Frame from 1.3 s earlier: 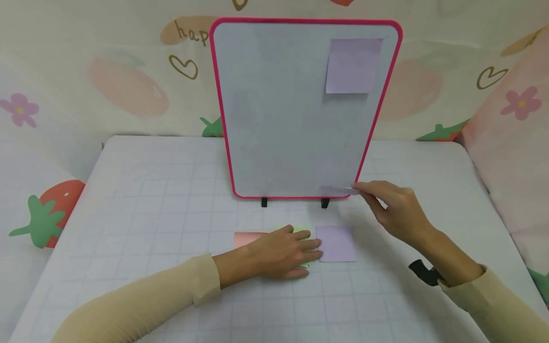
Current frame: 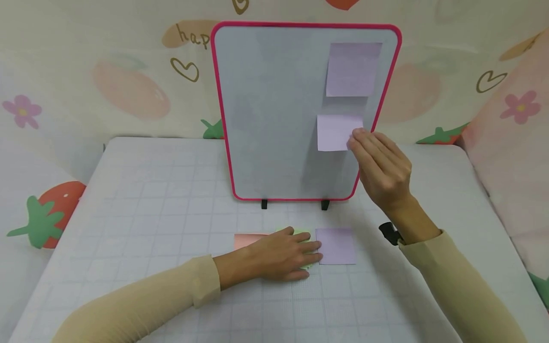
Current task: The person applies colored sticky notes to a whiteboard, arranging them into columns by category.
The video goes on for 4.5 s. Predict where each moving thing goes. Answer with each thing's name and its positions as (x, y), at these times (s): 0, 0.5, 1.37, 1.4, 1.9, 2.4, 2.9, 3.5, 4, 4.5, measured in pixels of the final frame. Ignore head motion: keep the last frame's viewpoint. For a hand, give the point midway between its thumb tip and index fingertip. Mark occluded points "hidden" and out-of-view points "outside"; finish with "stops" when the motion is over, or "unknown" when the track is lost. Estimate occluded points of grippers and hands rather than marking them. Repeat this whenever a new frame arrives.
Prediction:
left hand: (309, 259) (309, 257) (312, 132) (312, 133) (311, 134) stops
right hand: (342, 144) (344, 141) (345, 142) (345, 142) (346, 142) (341, 146) (329, 137) (349, 116) (351, 112) (339, 113)

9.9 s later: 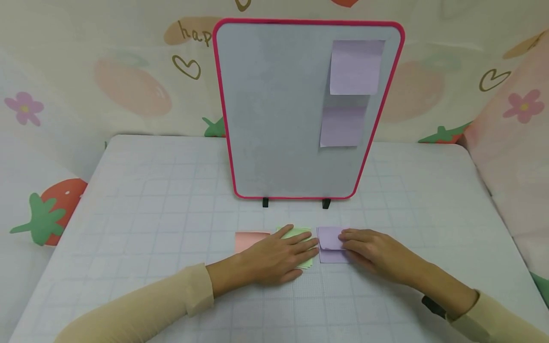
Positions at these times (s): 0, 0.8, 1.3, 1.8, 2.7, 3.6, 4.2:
purple sticky note: (336, 239) (336, 234) (337, 227) (341, 219) (339, 176) (337, 168) (336, 169)
right hand: (338, 246) (343, 234) (344, 226) (348, 218) (343, 186) (337, 178) (335, 178)

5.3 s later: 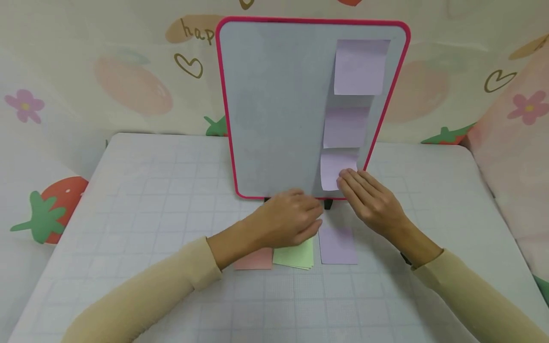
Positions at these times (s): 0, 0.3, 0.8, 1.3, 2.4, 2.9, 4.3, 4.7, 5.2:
left hand: (313, 214) (315, 176) (313, 174) (309, 172) (314, 178) (307, 177) (283, 230) (272, 248) unknown
right hand: (336, 181) (336, 180) (334, 181) (325, 178) (335, 175) (347, 174) (309, 224) (300, 245) (296, 255)

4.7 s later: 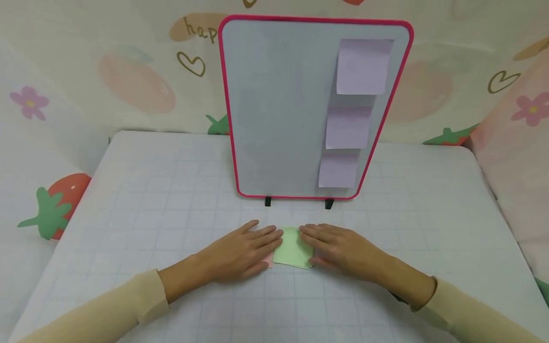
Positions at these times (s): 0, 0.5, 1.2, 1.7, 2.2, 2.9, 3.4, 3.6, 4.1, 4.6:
green sticky note: (294, 247) (294, 247) (294, 247) (294, 245) (294, 240) (295, 235) (297, 226) (297, 223) (297, 220) (292, 196)
right hand: (300, 244) (297, 254) (299, 254) (300, 252) (304, 247) (305, 232) (307, 222) (307, 219) (308, 213) (308, 193)

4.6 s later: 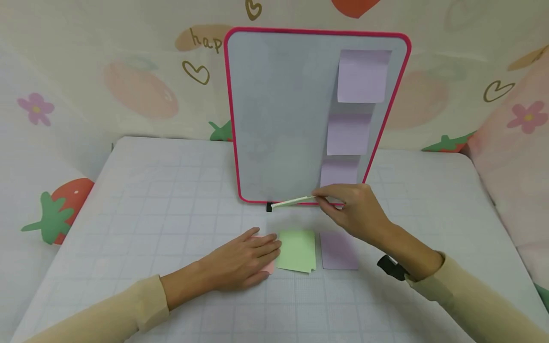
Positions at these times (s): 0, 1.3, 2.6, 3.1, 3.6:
green sticky note: (293, 201) (310, 85) (307, 73) stops
left hand: (272, 255) (272, 255) (273, 255) (273, 254) (273, 161)
right hand: (309, 198) (329, 96) (322, 90) stops

